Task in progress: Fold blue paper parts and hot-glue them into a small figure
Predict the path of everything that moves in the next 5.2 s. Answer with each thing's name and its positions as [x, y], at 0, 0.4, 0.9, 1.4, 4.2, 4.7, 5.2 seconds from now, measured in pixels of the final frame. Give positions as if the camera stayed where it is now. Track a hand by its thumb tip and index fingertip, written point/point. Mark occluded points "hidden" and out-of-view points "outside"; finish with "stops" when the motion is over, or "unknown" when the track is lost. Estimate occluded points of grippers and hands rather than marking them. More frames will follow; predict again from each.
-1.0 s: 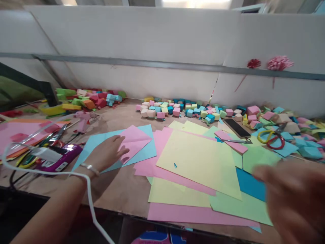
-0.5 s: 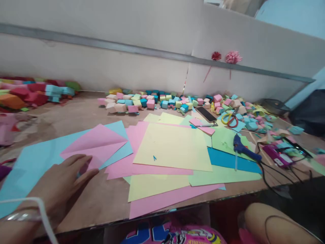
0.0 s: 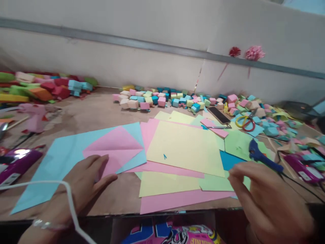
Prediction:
creased pink paper square: [113, 149] [112, 156] [103, 149] [134, 147] hidden [101, 132] [92, 137]
left hand: [115, 171]/[111, 161] [110, 174]/[110, 170] [110, 169]/[106, 162] [127, 164]/[131, 155] unknown
right hand: [239, 193]/[237, 182] [218, 176]/[214, 170] [231, 174]/[231, 169] [231, 171]/[227, 167] [225, 170]/[216, 164] [221, 174]/[215, 165] [230, 160]/[219, 158]

